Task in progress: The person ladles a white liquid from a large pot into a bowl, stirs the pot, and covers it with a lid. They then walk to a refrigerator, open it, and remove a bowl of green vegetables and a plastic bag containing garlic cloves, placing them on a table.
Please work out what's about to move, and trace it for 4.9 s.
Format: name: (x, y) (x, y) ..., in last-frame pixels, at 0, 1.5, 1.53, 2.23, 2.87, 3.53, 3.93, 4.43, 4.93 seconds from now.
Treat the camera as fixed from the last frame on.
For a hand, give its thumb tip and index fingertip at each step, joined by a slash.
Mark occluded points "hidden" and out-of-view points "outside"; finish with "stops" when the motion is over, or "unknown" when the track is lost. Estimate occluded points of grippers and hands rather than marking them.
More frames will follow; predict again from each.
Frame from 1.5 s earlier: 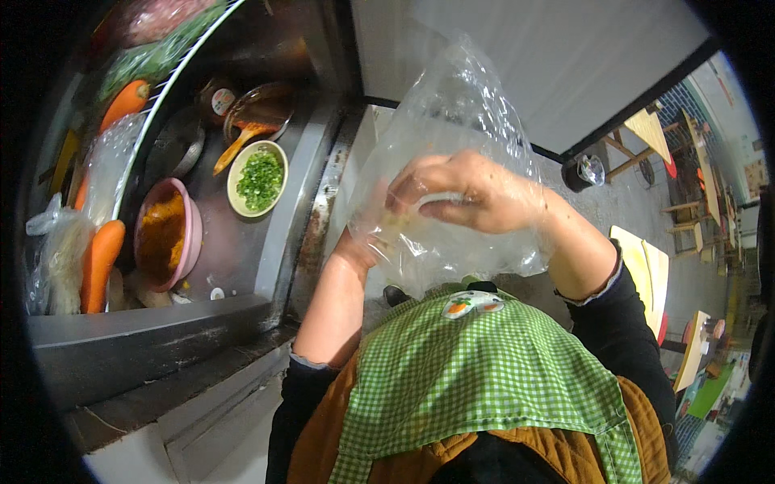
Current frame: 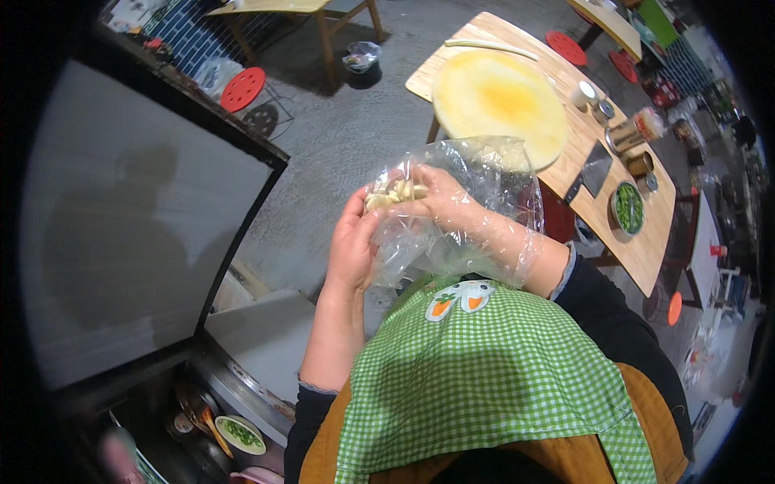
clear plastic bag of garlic: (454, 212) (450, 119) (445, 119) (419, 145) (414, 126) outside hidden hidden hidden
handful of peeled garlic cloves: (406, 191) (533, 104) (529, 107) (518, 115) (518, 115) hidden hidden hidden hidden
refrigerator door: (139, 218) (139, 218) (139, 218) (139, 218) (139, 218) (139, 218) (139, 218) (139, 218) (133, 155)
left hand: (381, 209)/(383, 185) (381, 121)/(397, 112) (375, 125)/(392, 116) (345, 163)/(369, 149) (378, 175)/(383, 165) (310, 472)/(294, 450) outside/(343, 467) (339, 475)/(329, 462) (328, 371)/(326, 353)
right hand: (392, 209)/(390, 186) (524, 109)/(521, 106) (521, 112)/(518, 108) (539, 116)/(536, 108) (465, 181)/(412, 100) (165, 452)/(157, 453) unknown

